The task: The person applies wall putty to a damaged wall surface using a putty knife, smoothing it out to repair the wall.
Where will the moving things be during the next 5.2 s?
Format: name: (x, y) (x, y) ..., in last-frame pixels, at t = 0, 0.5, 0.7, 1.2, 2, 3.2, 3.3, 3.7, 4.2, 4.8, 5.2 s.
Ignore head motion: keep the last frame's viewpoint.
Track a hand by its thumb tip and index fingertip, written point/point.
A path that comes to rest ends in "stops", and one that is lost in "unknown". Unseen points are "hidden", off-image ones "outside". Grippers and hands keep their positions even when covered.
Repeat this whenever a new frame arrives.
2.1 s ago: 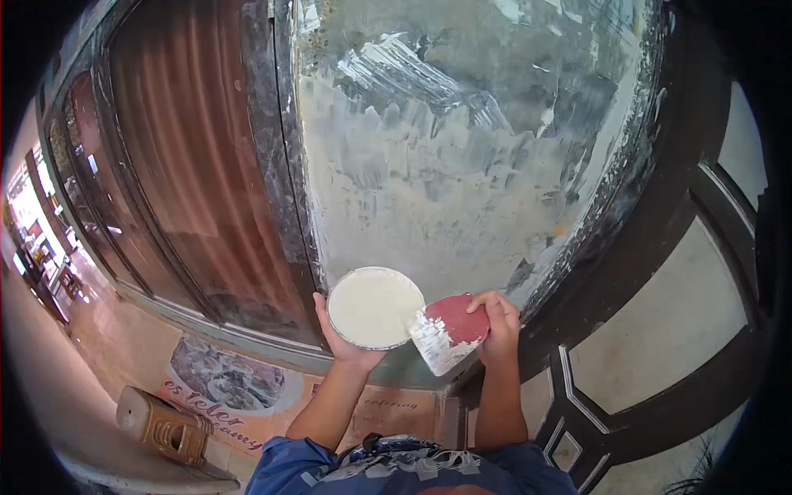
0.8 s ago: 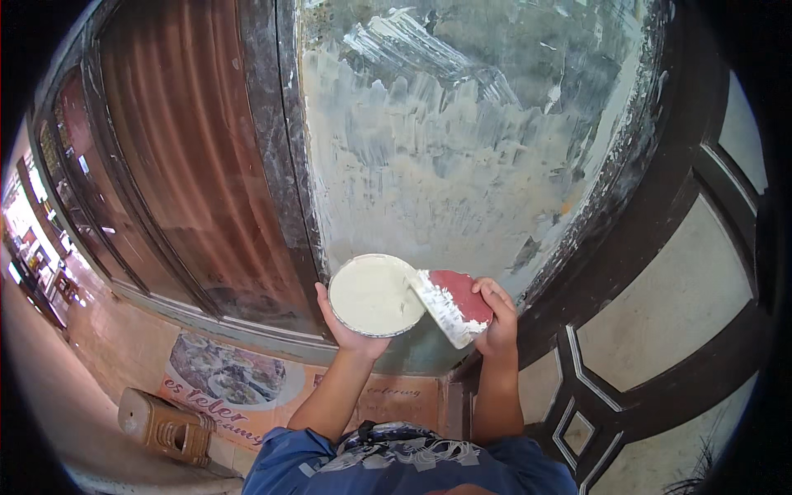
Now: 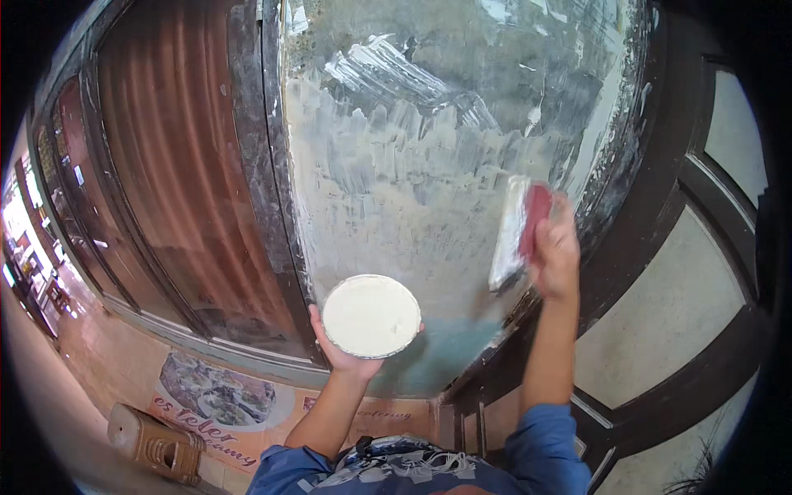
round container of white putty: (370, 317) (380, 299) (386, 300) (398, 302) (392, 305) (383, 288) (384, 286) (389, 272) (389, 291) (376, 311) (366, 316)
red putty scraper: (520, 230) (495, 119) (492, 119) (502, 96) (492, 109) (505, 79) (508, 80) (483, 256) (475, 294) (452, 326) (445, 335)
left hand: (310, 307)/(360, 279) (319, 297)/(366, 266) (325, 301)/(368, 267) (339, 306)/(380, 271) (338, 311)/(374, 277) (322, 287)/(368, 254) (321, 283)/(367, 252) (321, 273)/(377, 235) (323, 286)/(383, 257) (313, 299)/(372, 274) (304, 302)/(364, 279)
right hand: (542, 217)/(543, 188) (511, 102)/(509, 96) (510, 99)/(508, 92) (520, 79)/(516, 71) (513, 84)/(509, 77) (519, 73)/(515, 66) (527, 70)/(521, 63) (504, 224)/(491, 218) (520, 247)/(490, 272) (499, 273)/(471, 305) (494, 286)/(467, 314)

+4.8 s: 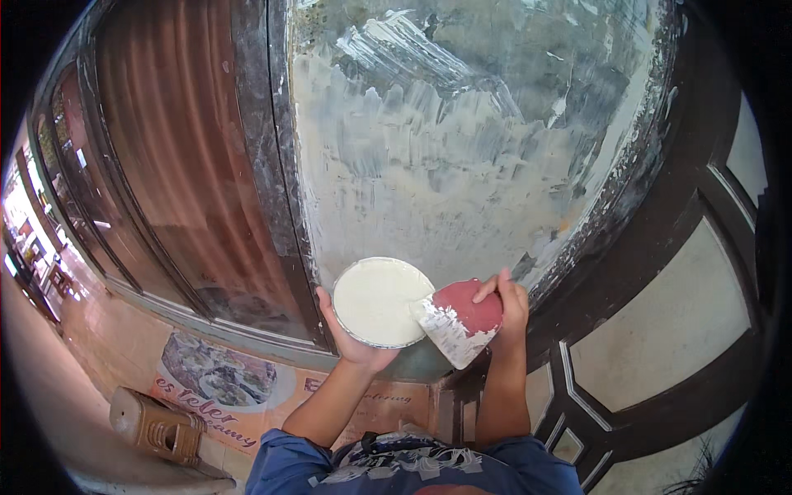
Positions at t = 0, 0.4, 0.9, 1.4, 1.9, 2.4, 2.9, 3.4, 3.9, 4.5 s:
round container of white putty: (382, 302) (372, 307) (377, 315) (371, 310) (384, 302) (372, 284) (378, 259) (380, 259) (381, 261) (376, 264)
red putty scraper: (460, 321) (453, 330) (471, 325) (456, 331) (486, 304) (574, 184) (528, 103) (529, 87) (524, 100) (528, 87)
left hand: (317, 289)/(380, 263) (307, 292)/(371, 268) (308, 298)/(373, 275) (307, 292)/(369, 270) (321, 280)/(387, 261) (308, 267)/(376, 243) (312, 246)/(378, 219) (315, 249)/(374, 221) (317, 252)/(375, 222) (310, 257)/(367, 224)
right hand: (512, 267)/(481, 299) (506, 281)/(477, 309) (517, 288)/(491, 311) (506, 288)/(479, 314) (508, 283)/(492, 296) (595, 176)/(589, 154) (542, 81)/(539, 77) (545, 66)/(544, 64) (539, 74)/(537, 71) (544, 65)/(541, 66)

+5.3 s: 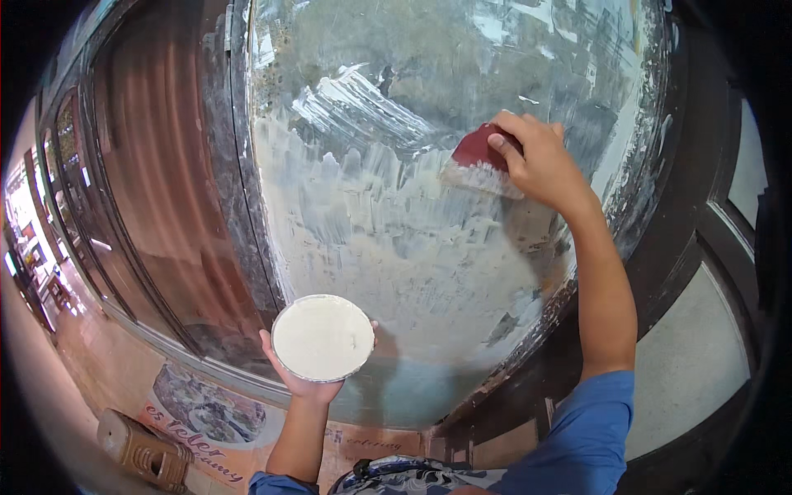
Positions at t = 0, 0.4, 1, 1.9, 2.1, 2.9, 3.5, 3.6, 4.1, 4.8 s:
round container of white putty: (323, 338) (324, 346) (321, 367) (314, 363) (329, 360) (355, 353) (356, 344) (359, 345) (355, 357) (346, 371)
red putty scraper: (484, 161) (457, 291) (401, 394) (398, 394) (427, 384) (546, 284) (513, 153) (511, 150) stops
left hand: (263, 330)/(324, 299) (261, 337)/(323, 308) (259, 351)/(315, 327) (253, 345)/(308, 324) (269, 339)/(325, 319) (290, 330)/(367, 309) (289, 334)/(362, 299) (291, 336)/(361, 300) (288, 356)/(350, 315) (281, 373)/(337, 331)
right hand: (506, 126)/(504, 121) (490, 250)/(479, 244) (469, 342)/(425, 367) (475, 341)/(422, 368) (499, 337)/(448, 362) (571, 259)/(570, 223) (518, 132)/(512, 115) (518, 128)/(512, 112) (516, 120)/(510, 106) (516, 120)/(508, 103)

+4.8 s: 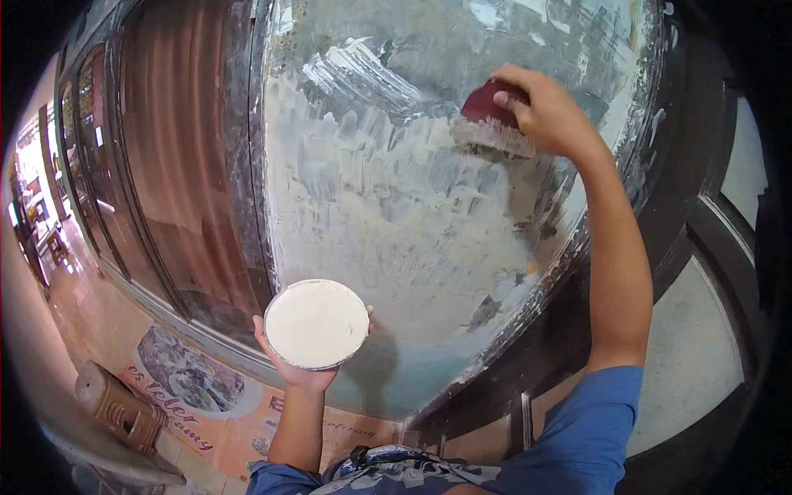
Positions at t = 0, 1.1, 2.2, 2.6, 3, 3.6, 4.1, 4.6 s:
round container of white putty: (317, 324) (313, 328) (334, 327) (356, 328) (355, 324) (315, 323) (295, 320) (290, 314)
red putty scraper: (491, 121) (482, 126) (488, 152) (455, 342) (436, 359) (393, 355) (359, 347) (372, 315)
left hand: (254, 317)/(314, 283) (256, 322)/(309, 290) (274, 315)/(336, 288) (296, 311)/(349, 291) (295, 302)/(353, 286) (259, 299)/(315, 285) (243, 298)/(294, 282) (237, 291)/(288, 276)
right hand: (502, 97)/(496, 83) (493, 97)/(487, 87) (518, 127)/(519, 107) (505, 304)/(463, 310) (515, 310)/(453, 332) (458, 300)/(411, 327) (410, 292)/(383, 319) (410, 279)/(390, 294)

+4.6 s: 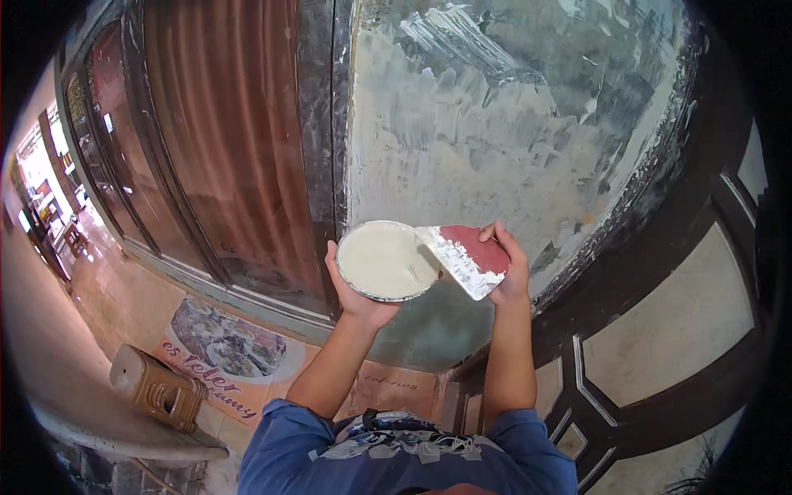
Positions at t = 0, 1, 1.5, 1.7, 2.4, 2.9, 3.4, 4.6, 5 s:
round container of white putty: (387, 261) (382, 259) (379, 257) (382, 254) (395, 238) (408, 236) hidden (407, 244) (406, 247)
red putty scraper: (468, 257) (580, 135) (587, 109) (584, 98) (576, 99) (586, 80) (589, 83) (585, 101) (577, 110)
right hand: (501, 223)/(485, 237) (602, 131)/(597, 122) (601, 94)/(599, 82) (596, 87)/(593, 75) (591, 82)/(588, 73) (600, 72)/(593, 60) (601, 73)/(594, 61) (599, 79)/(592, 69) (593, 93)/(585, 83)

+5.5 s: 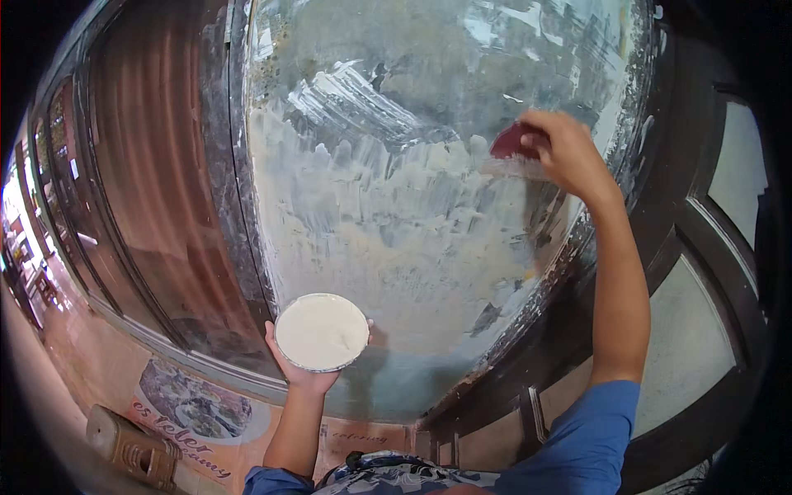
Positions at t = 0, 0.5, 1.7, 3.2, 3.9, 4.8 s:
round container of white putty: (322, 333) (319, 333) (306, 359) (299, 377) (304, 364) (337, 358)
red putty scraper: (517, 150) (522, 127) (381, 364) (396, 348) (545, 190) (526, 134)
left hand: (266, 322)/(321, 296) (264, 325)/(317, 298) (252, 349)/(295, 328) (249, 367)/(288, 348) (252, 356)/(290, 335) (285, 353)/(322, 330)
right hand: (534, 134)/(526, 117) (539, 122)/(533, 108) (400, 336)/(392, 336) (394, 353)/(370, 342) (568, 178)/(564, 168) (538, 112)/(536, 101)

